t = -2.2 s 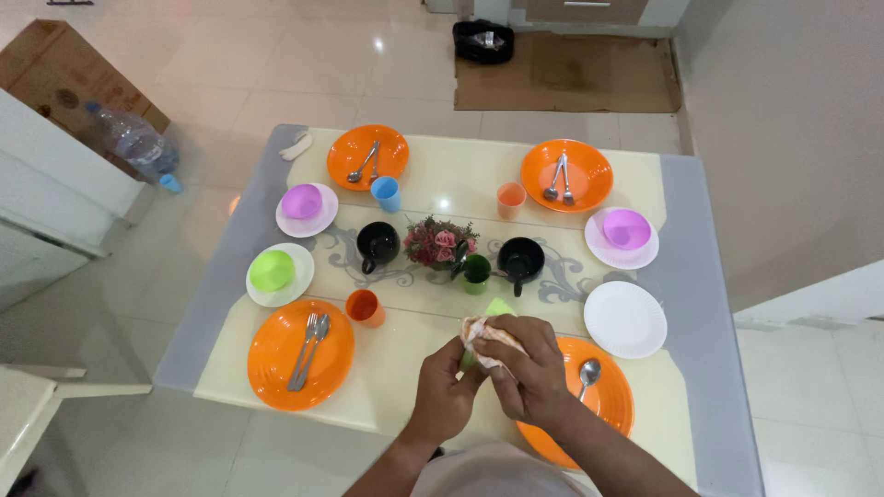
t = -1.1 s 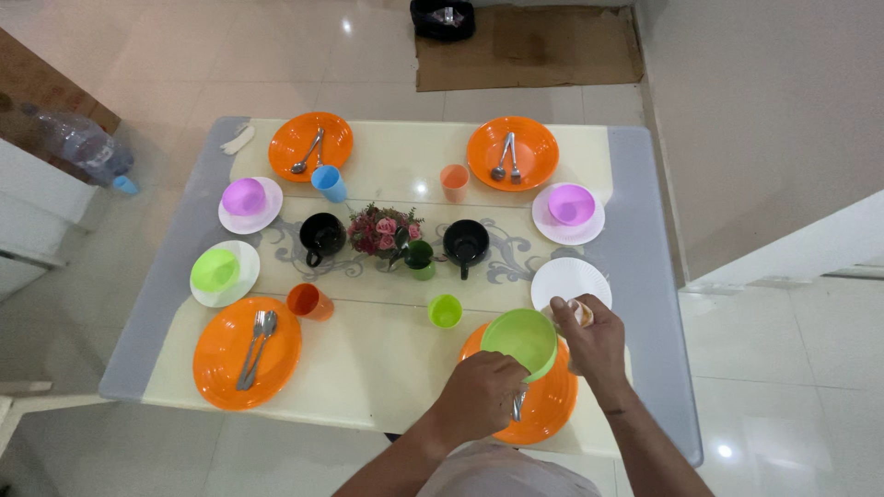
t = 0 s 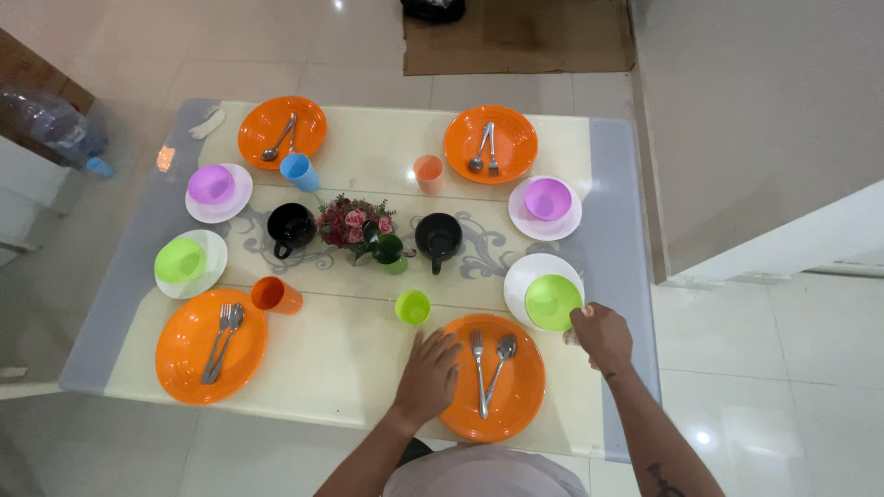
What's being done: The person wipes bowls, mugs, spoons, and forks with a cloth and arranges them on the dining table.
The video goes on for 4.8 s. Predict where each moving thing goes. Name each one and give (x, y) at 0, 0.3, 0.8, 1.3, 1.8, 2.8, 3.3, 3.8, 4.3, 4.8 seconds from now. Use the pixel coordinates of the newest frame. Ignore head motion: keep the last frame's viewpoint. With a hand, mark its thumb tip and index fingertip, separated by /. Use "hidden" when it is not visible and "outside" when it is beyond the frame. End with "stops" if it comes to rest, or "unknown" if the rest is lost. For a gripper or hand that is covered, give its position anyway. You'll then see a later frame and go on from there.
green plastic bowl: (552, 302) (547, 293) (546, 288) stops
steel spoon: (497, 367) (497, 367) (497, 367) (497, 367) (497, 367) (501, 352) (499, 353) (494, 351) stops
left hand: (456, 368)/(459, 344) (397, 385)/(379, 359) (395, 391)/(367, 364) (412, 388)/(404, 377) (429, 384)/(417, 378) (485, 377)/(474, 387) stops
right hand: (578, 312)/(575, 323) (571, 301)/(572, 307) (568, 297)/(571, 301) (562, 292)/(571, 306) (577, 303)/(587, 312) (492, 372)/(505, 376) (493, 372)/(502, 373) (490, 377)/(499, 375) (488, 367)/(502, 361) (489, 368)/(500, 367)

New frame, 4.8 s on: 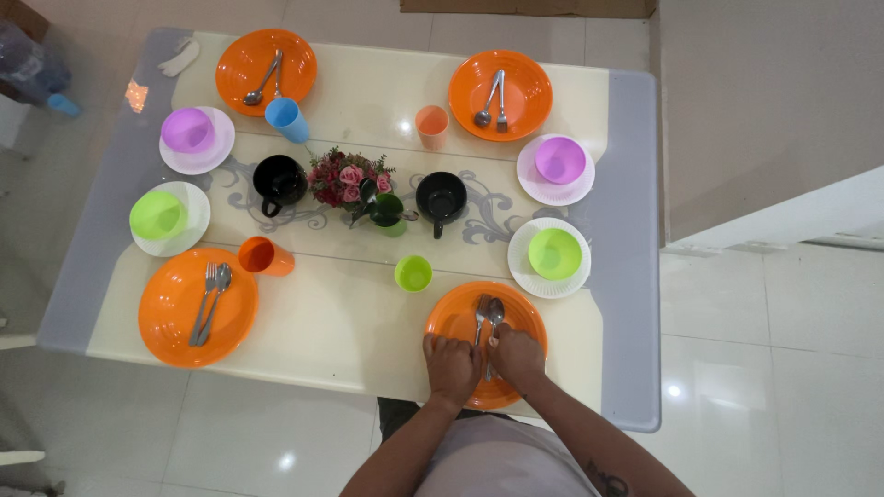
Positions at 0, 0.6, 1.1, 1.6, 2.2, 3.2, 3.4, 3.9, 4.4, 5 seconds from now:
orange and white checked cloth: hidden (497, 364) (431, 324) (409, 309) (367, 315) (334, 309) (337, 291) (342, 312) (340, 336) (309, 340)
steel fork: (479, 326) (464, 346) stops
steel spoon: (493, 320) (461, 327) stops
left hand: (480, 347)/(470, 357) (497, 369)/(508, 353) unknown
right hand: (489, 340)/(499, 338) (490, 341)/(505, 329) (423, 314)/(434, 284) (400, 304)/(410, 278) (367, 293)/(383, 276) (372, 250)/(384, 228) (391, 228)/(397, 205) (395, 219)/(396, 214) (393, 227)/(397, 217) (450, 210)/(471, 218)

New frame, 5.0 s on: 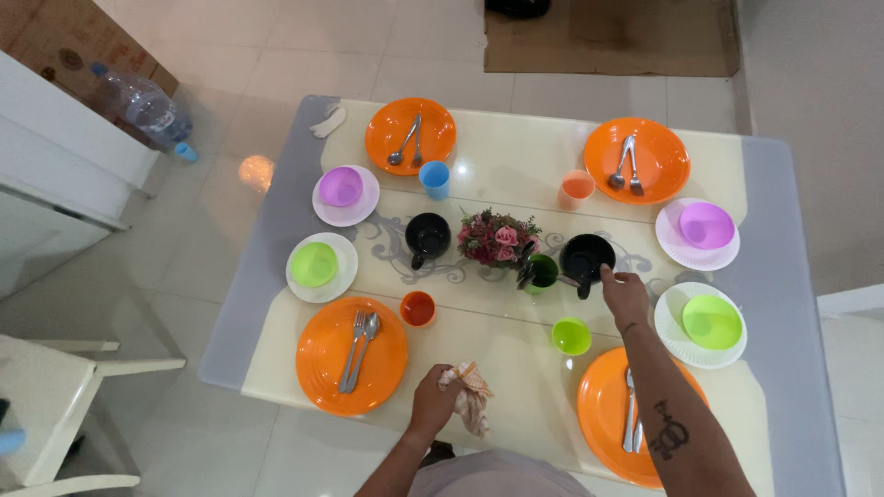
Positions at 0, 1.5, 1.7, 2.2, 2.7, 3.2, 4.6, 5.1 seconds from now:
orange and white checked cloth: (470, 395) (468, 422) (466, 402) (462, 369) (481, 396) (511, 437) hidden hidden
black mug with lettering: (587, 260) (485, 364) (445, 373) (411, 389) (426, 414) (482, 426) (431, 474) outside
left hand: (459, 381)/(455, 371) (429, 353)/(474, 344) (394, 352)/(443, 353) (365, 367)/(407, 369) (378, 403)/(428, 401) (447, 432)/(490, 415) outside/(396, 459) outside/(368, 492)
right hand: (604, 268)/(621, 275) (512, 381)/(514, 362) (470, 385)/(473, 367) (452, 410)/(450, 381) (467, 405)/(465, 382) (522, 445)/(517, 409) outside outside

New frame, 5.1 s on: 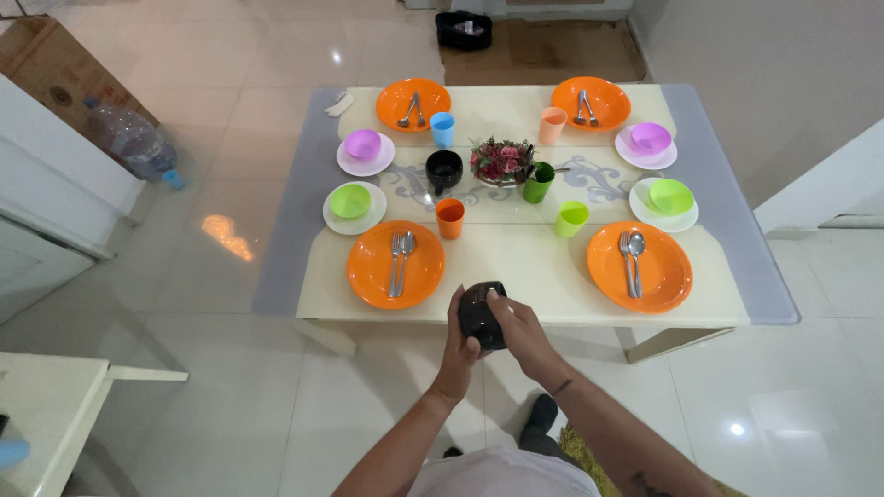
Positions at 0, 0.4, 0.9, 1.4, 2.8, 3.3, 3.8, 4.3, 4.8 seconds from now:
orange and white checked cloth: hidden hidden hidden (561, 208) (524, 195) (510, 183) (520, 203) (543, 172) (521, 177)
black mug with lettering: (482, 315) (473, 291) (501, 251) (542, 208) (507, 188) (498, 169) (510, 179) (520, 175) (499, 168)
left hand: (468, 337)/(461, 288) (449, 308)/(454, 274) (463, 254)/(496, 249) (538, 215)/(515, 199) (482, 177)/(493, 174) (474, 166)/(485, 159) (477, 163)/(503, 163) (514, 178)/(498, 153) (462, 172)/(482, 158)
right hand: (493, 295)/(478, 311) (468, 325)/(463, 298) (497, 285)/(503, 269) (536, 208)/(533, 215) (498, 190)/(501, 198) (490, 178)/(487, 173) (495, 207)/(509, 199) (524, 162)/(516, 183) (507, 172)/(490, 169)

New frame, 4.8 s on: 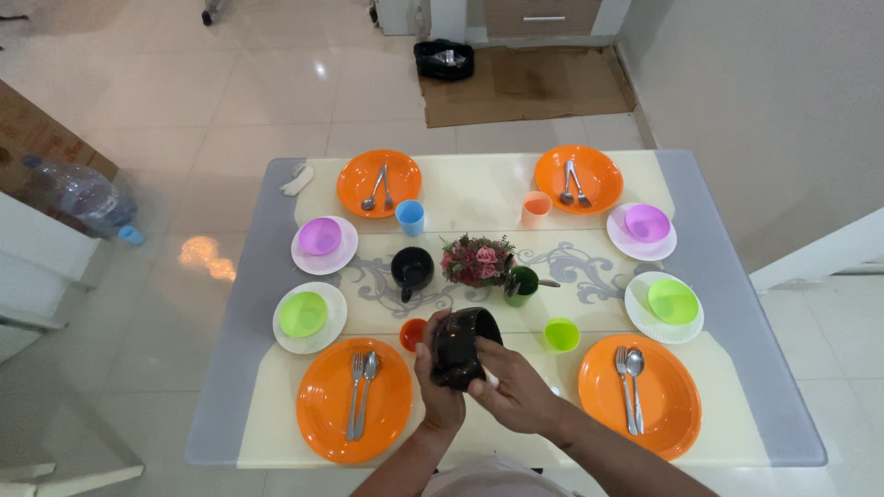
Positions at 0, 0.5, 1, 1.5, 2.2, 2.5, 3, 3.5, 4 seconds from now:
orange and white checked cloth: (490, 377) (491, 399) (516, 362) (498, 393) (522, 352) (531, 337) (568, 360) (617, 386) (635, 313)
black mug with lettering: (464, 345) (475, 355) (486, 348) (479, 354) (481, 356) (483, 356) (501, 369) (548, 377) (607, 256)
left hand: (418, 343)/(447, 312) (415, 337)/(466, 323) (466, 370)/(461, 323) (443, 357)/(467, 328) (437, 338)/(479, 338) (437, 327)/(489, 328) (466, 321)/(522, 344) (524, 322)/(573, 359) (513, 309)/(545, 323)
right hand: (471, 380)/(452, 352) (457, 406)/(476, 387) (483, 353)/(481, 358) (463, 393)/(466, 372) (475, 424)/(496, 387) (520, 344)/(523, 332) (544, 341)/(526, 326) (588, 363)/(587, 370) (644, 275)/(620, 291)

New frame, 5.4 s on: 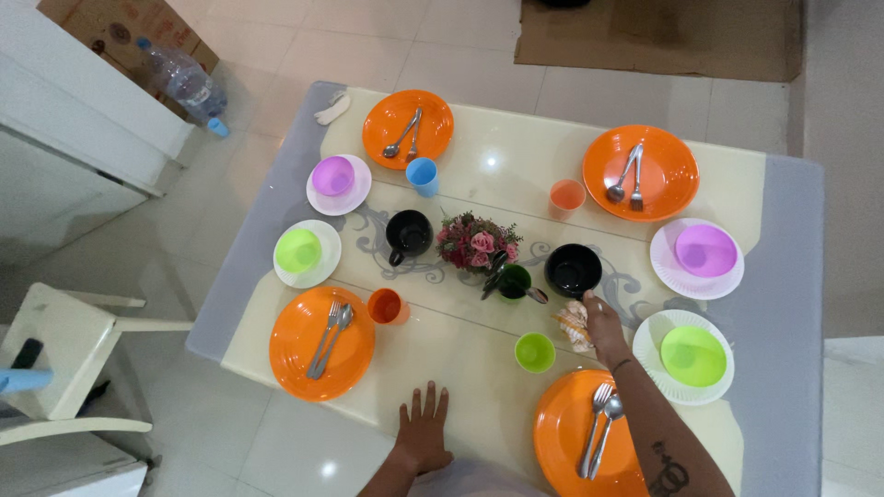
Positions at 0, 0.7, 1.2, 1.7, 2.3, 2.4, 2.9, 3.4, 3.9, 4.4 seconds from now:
orange and white checked cloth: (576, 326) (576, 329) (623, 334) (539, 359) (464, 377) (459, 374) (439, 358) (350, 300) (293, 339) (296, 345)
black mug: (409, 233) (409, 233) (409, 233) (409, 233) (411, 231) (412, 230) (390, 228) (333, 283) (340, 326) (336, 328)
left hand: (449, 458)/(444, 388) (449, 456)/(444, 388) (410, 342)/(413, 330) (364, 263)/(367, 256) (401, 257)/(406, 258) (400, 255)/(409, 261) (370, 245)/(376, 260) (306, 303)/(317, 313) (306, 354)/(320, 348) (302, 350)/(318, 364)
right hand: (589, 293)/(580, 296) (591, 293)/(583, 300) (663, 308)/(635, 311) (581, 342)/(547, 329) (500, 364)/(481, 352) (493, 363)/(474, 352) (435, 364)/(456, 339) (349, 321)/(349, 303) (274, 358)/(305, 325) (288, 357)/(296, 342)

